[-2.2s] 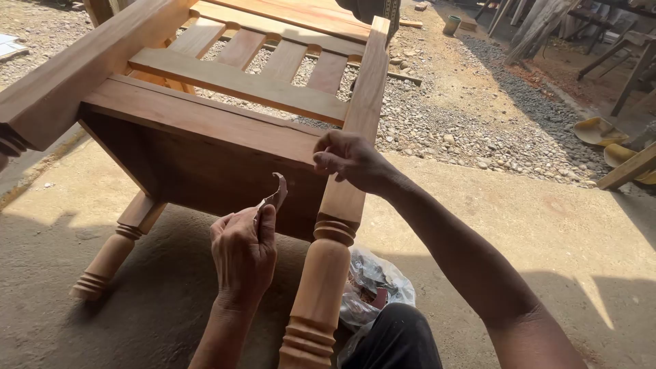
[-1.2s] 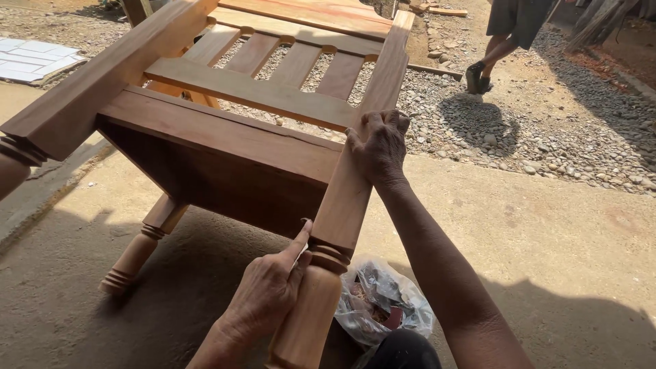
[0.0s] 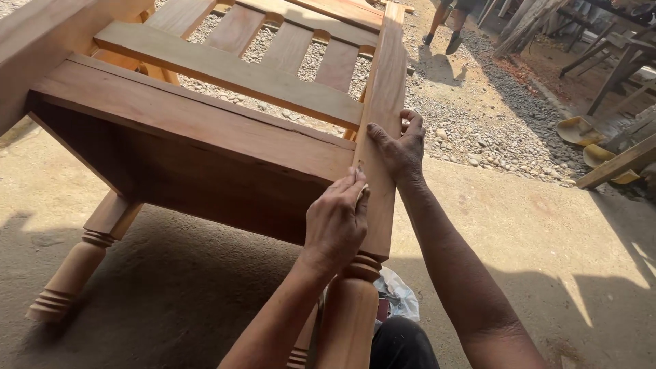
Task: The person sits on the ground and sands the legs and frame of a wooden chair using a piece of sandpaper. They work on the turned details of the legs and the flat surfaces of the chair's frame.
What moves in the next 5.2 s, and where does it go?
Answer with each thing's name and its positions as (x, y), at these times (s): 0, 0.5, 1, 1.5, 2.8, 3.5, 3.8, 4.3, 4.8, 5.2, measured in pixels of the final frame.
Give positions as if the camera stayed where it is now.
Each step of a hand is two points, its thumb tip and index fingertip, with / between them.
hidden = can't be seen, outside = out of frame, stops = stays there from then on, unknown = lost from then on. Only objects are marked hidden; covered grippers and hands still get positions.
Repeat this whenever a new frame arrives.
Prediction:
folded piece of sandpaper: (361, 189) (359, 125) (373, 134) (343, 195) (337, 212) (322, 236) (332, 209) (326, 221) (325, 248) (334, 251)
left hand: (364, 188)/(360, 177) (364, 107)/(357, 129) (379, 131)/(375, 134) (348, 200)/(352, 215) (337, 217)/(348, 222) (323, 243)/(335, 227) (333, 210)/(350, 214) (328, 227)/(348, 238) (328, 256)/(338, 232) (325, 284)/(336, 251)

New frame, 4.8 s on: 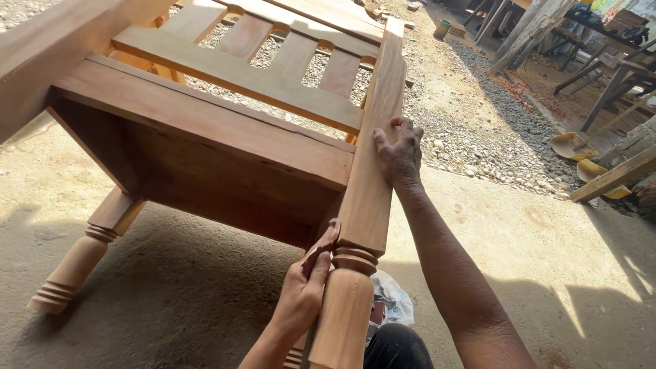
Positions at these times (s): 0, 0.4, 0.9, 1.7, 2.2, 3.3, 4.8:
folded piece of sandpaper: (323, 244) (332, 248) (292, 271) (337, 206) (338, 208) (330, 225) (333, 213)
left hand: (325, 252)/(336, 230) (323, 278)/(333, 248) (299, 247)/(301, 247) (356, 194)/(351, 194) (359, 195)/(354, 193) (351, 213)/(346, 212) (355, 205)/(350, 206)

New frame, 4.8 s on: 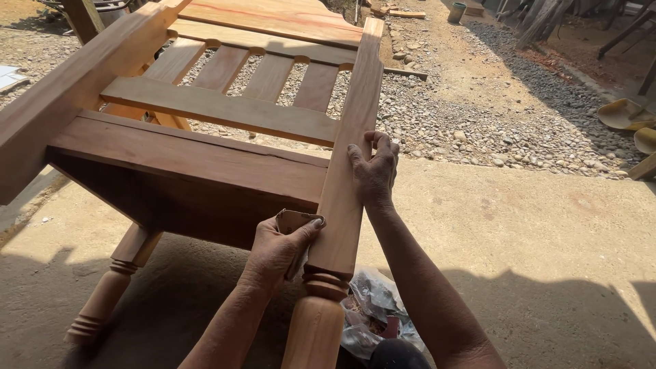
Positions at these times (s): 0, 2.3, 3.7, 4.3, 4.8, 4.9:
folded piece of sandpaper: (298, 231) (306, 197) (327, 151) (339, 150) (325, 182) (335, 130)
right hand: (351, 146)/(368, 135) (315, 196)/(308, 198) (313, 153)/(313, 139) (331, 164)/(327, 152) (324, 203)/(311, 189) (324, 142)/(318, 134)

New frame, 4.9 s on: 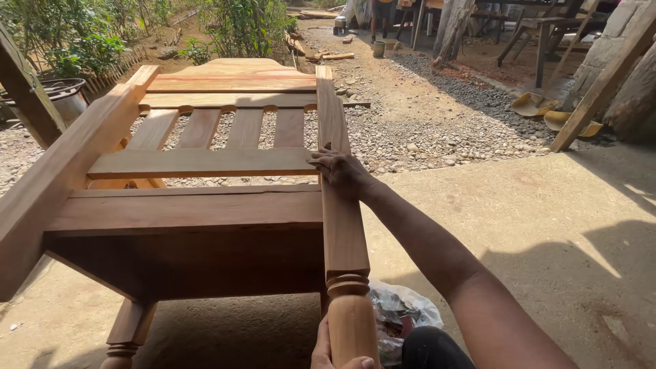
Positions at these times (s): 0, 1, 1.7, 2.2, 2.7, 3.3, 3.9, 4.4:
folded piece of sandpaper: (323, 154) (367, 348) (342, 296) (356, 329) outside outside (377, 328) (374, 322)
left hand: (368, 351)/(340, 305) (328, 360)/(372, 356) (326, 368)/(372, 364) (324, 368)/(363, 362) outside/(351, 362) outside/(291, 360) (385, 302)/(376, 309) (381, 300)/(372, 310)
right hand: (315, 166)/(308, 160) (379, 366)/(358, 357) (351, 327)/(337, 305) (367, 352)/(354, 328) outside outside/(399, 346) (324, 197)/(327, 195) (323, 206)/(330, 202)

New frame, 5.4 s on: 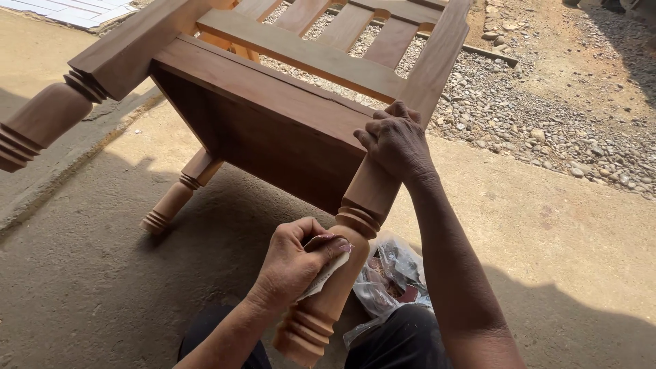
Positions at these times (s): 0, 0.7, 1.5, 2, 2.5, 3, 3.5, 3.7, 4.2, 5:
folded piece of sandpaper: (327, 262) (336, 244) (331, 261) (316, 258) (308, 255) (298, 258) (308, 250) (301, 256) (308, 274) (352, 276)
left hand: (347, 244)/(336, 249) (352, 228)/(342, 234) (353, 245)/(337, 243) (336, 234)/(322, 242) (325, 238)/(311, 245) (312, 246)/(297, 251) (315, 236)/(305, 243) (313, 245)/(302, 253) (322, 263)/(302, 261) (366, 269)/(346, 262)

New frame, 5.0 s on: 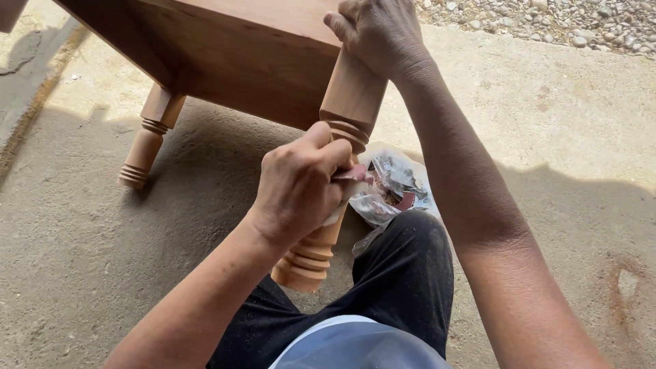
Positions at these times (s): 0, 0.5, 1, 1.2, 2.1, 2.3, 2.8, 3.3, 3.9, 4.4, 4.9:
folded piece of sandpaper: (348, 184) (377, 182) (374, 155) (355, 221) (321, 192) (309, 196) (283, 249) (329, 183) (252, 235) (285, 231) (298, 255)
left hand: (363, 174)/(339, 169) (380, 181)/(367, 179) (381, 143)/(365, 142) (366, 195)/(343, 198) (335, 166)/(318, 177) (329, 171)/(317, 179) (288, 223)/(276, 226) (329, 188)/(316, 126) (277, 157)/(333, 178) (282, 160)/(330, 174) (271, 162)/(321, 177)
right hand: (327, 17)/(341, 17) (325, 17)/(342, 22) (326, 20)/(341, 24) (327, 20)/(343, 25) (325, 24)/(338, 26) (321, 24)/(336, 28) (367, 146)/(364, 142) (299, 213)/(318, 146) (280, 262)/(258, 247) (297, 263)/(278, 246) (312, 269)/(295, 258)

